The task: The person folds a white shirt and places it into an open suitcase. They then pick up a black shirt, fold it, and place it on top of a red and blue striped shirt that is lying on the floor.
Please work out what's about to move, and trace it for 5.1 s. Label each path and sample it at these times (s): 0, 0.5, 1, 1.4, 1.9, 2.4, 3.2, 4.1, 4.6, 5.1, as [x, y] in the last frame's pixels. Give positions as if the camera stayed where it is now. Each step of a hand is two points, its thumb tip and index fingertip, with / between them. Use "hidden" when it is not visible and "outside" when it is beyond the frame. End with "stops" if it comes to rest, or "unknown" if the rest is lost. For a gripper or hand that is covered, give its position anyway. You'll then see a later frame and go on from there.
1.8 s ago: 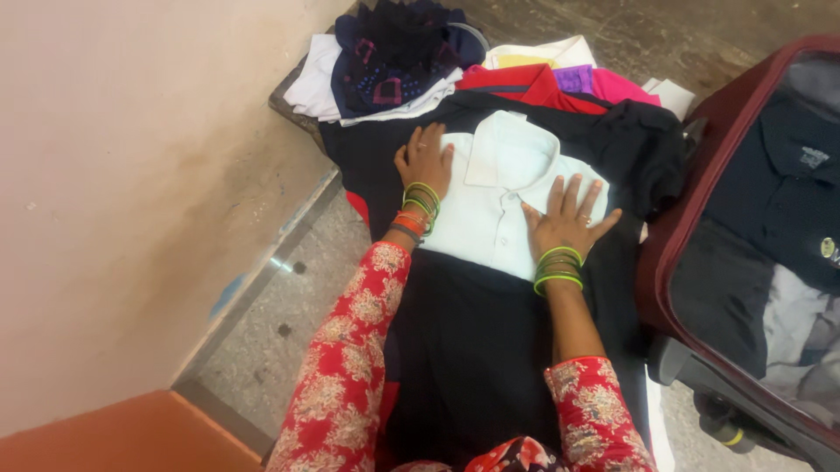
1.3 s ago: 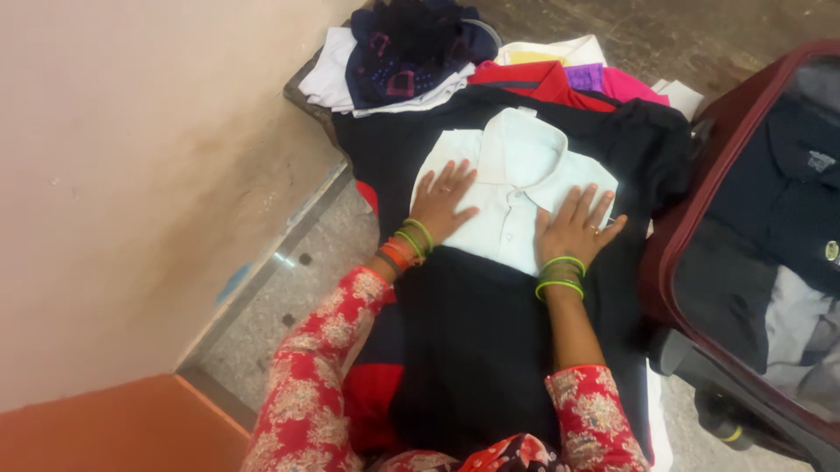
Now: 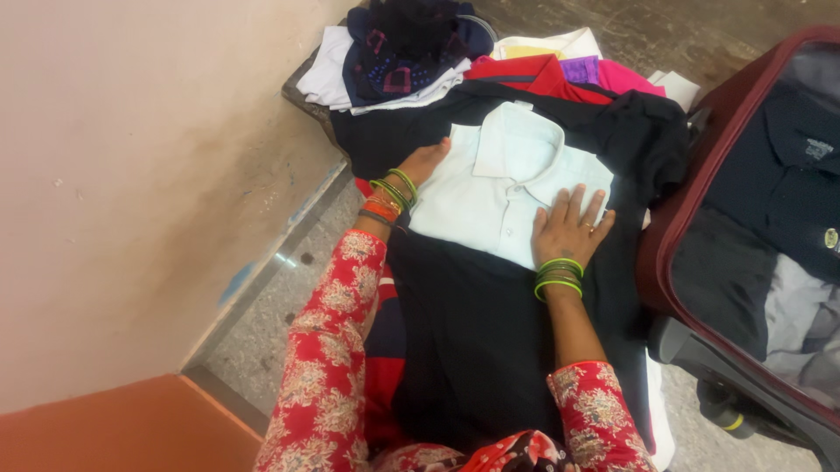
white collared shirt: [509, 190] [508, 189] [506, 190] [507, 192] [506, 190] [506, 189] [510, 190] [509, 187] [514, 186] [548, 203]
left hand: [446, 144]/[445, 154] [429, 127]/[422, 131] [400, 129]/[398, 140] [427, 149]/[427, 160] [422, 140]/[427, 141] [431, 135]/[434, 135] [431, 162]/[414, 174] [476, 247]/[488, 193] [458, 222]/[496, 209] [473, 185]/[484, 180]
right hand: [542, 211]/[568, 190] [540, 211]/[566, 191] [541, 212]/[566, 191] [540, 212]/[565, 192] [539, 212]/[563, 192] [539, 212]/[563, 192] [541, 211]/[564, 192] [539, 210]/[565, 187] [531, 267]/[544, 224] [608, 250]/[589, 220]

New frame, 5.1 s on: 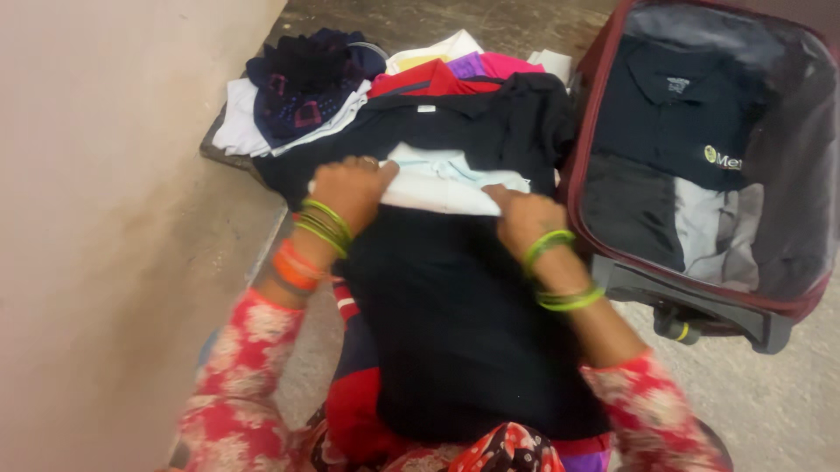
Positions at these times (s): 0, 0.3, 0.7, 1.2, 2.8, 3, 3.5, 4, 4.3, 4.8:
white collared shirt: [446, 184] [546, 264] [719, 297] [803, 7] [660, 120] [664, 122] [667, 132] [669, 138] [665, 125] [666, 129]
left hand: [376, 183]/[384, 176] [434, 214]/[467, 195] [606, 213]/[656, 195] [732, 19]/outside [621, 161]/[627, 140] [629, 200]/[639, 172] [645, 188]/[658, 157] [653, 175]/[667, 143] [639, 185]/[653, 155] [633, 190]/[648, 160]
right hand: [510, 211]/[489, 191] [655, 267]/[641, 240] [794, 263]/[776, 246] [772, 178]/[758, 164] [618, 181]/[647, 143] [629, 188]/[646, 150] [603, 156]/[607, 138] [590, 158]/[593, 134] [630, 112]/[648, 84] [695, 126]/[720, 123]

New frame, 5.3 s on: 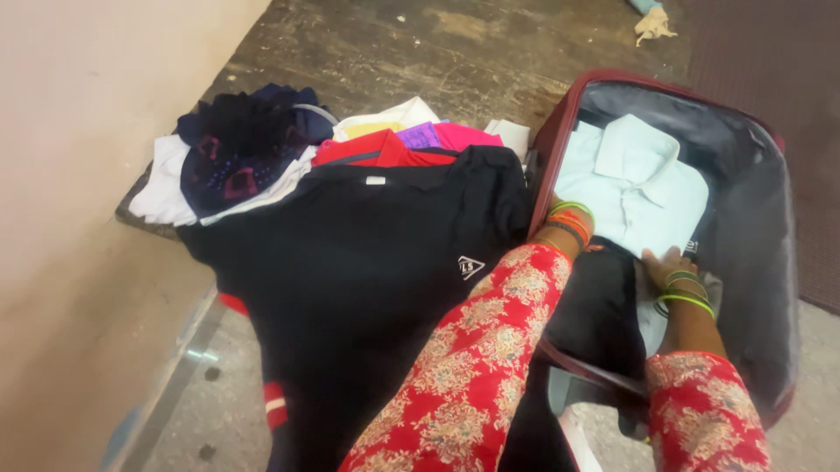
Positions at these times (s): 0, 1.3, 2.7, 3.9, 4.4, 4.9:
white collared shirt: [631, 190] [653, 200] stops
black T-shirt: [374, 299] [395, 313] [392, 307] [373, 352] [648, 230] [481, 244]
left hand: [611, 257]/[631, 225] [481, 278]/[474, 256] [464, 251]/[450, 243] [272, 224]/[274, 188] [319, 8]/outside [283, 153]/[276, 147]
right hand: [639, 247]/[673, 247] [544, 310]/[555, 307] [450, 369]/[481, 326] [416, 434]/[414, 401] [710, 445]/[754, 393] [445, 414]/[446, 385]

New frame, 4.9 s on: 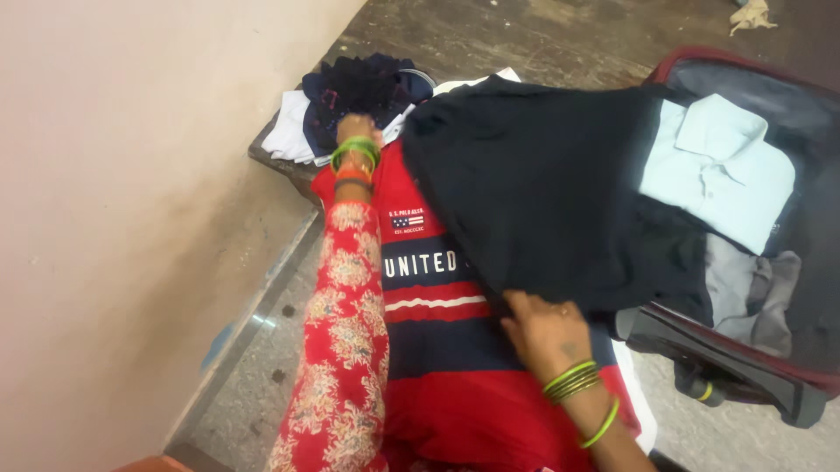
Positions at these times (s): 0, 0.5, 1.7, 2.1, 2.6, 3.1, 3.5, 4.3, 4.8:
black T-shirt: [545, 197] [525, 230] [506, 229] [505, 227] [495, 232] [481, 225] [466, 232] [458, 240] [461, 251]
left hand: [376, 116]/[369, 112] [438, 166]/[426, 122] [513, 363]/[530, 330] [517, 318]/[507, 317] [503, 436]/[519, 422] [503, 283]/[502, 280] [553, 216]/[550, 215] [594, 113]/[584, 108] [482, 148]/[477, 148]
right hand: [506, 320]/[510, 296] [407, 417]/[396, 408] [618, 298]/[658, 290] [609, 261]/[624, 265] [621, 266]/[642, 262] [516, 305]/[526, 264] [525, 325]/[526, 324] [495, 331]/[509, 325] [495, 328]/[507, 315]

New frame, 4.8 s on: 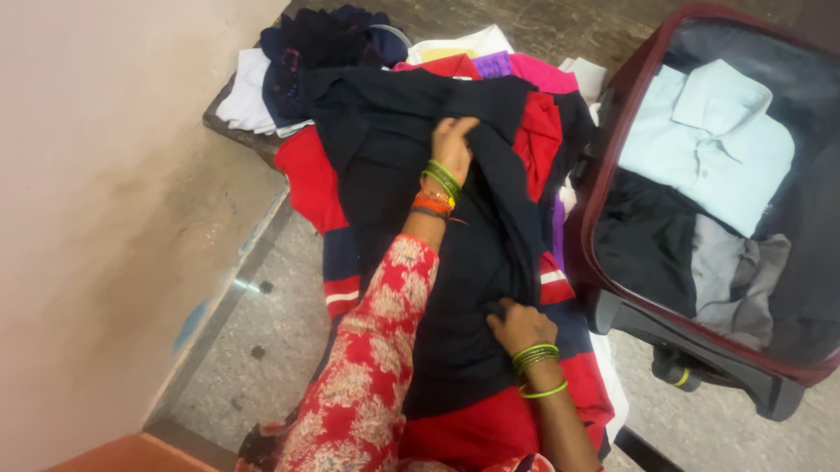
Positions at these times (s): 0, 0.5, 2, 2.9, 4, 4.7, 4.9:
left hand: [474, 119]/[469, 118] [438, 124]/[385, 102] [489, 93]/[482, 60] [465, 207]/[475, 199] [510, 343]/[531, 338] [447, 187]/[436, 177] [446, 173]/[449, 165]
right hand: [489, 318]/[502, 303] [489, 319]/[503, 302] [490, 321]/[503, 304] [520, 359]/[527, 320] [560, 397]/[556, 351] [473, 393]/[484, 333] [475, 388]/[477, 359]

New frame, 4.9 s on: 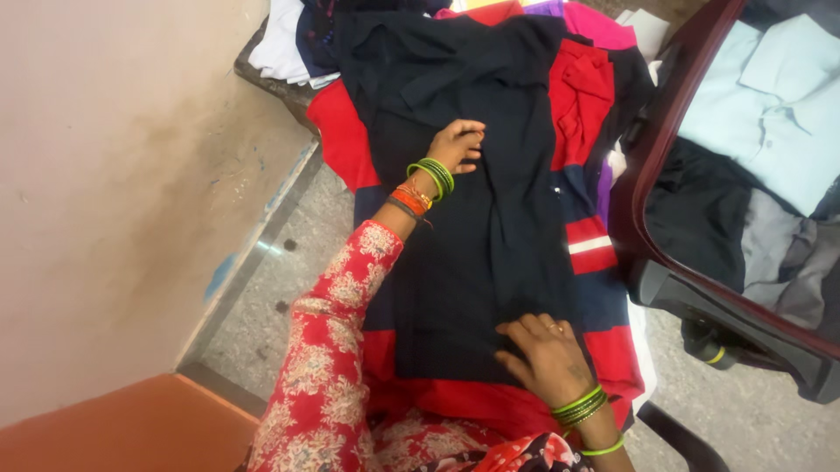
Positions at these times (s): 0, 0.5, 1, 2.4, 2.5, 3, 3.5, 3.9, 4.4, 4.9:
black T-shirt: [472, 199] [472, 197] [474, 210] [489, 210] [490, 208] [473, 215] [482, 213] [478, 200] [476, 213] [483, 212]
left hand: [481, 135]/[484, 127] [488, 119]/[478, 92] [496, 180]/[505, 147] outside outside [538, 179]/[558, 133] [512, 203]/[530, 163] [495, 149]/[491, 119] [552, 127]/[527, 113] [555, 106]/[545, 110]
right hand: [500, 358]/[503, 330] [493, 360]/[484, 334] [580, 353]/[591, 334] [570, 393]/[565, 360] [574, 392]/[570, 362] [583, 384]/[580, 359] [495, 373]/[507, 310] [532, 355]/[542, 316] [597, 356]/[611, 352] [573, 358]/[591, 349]

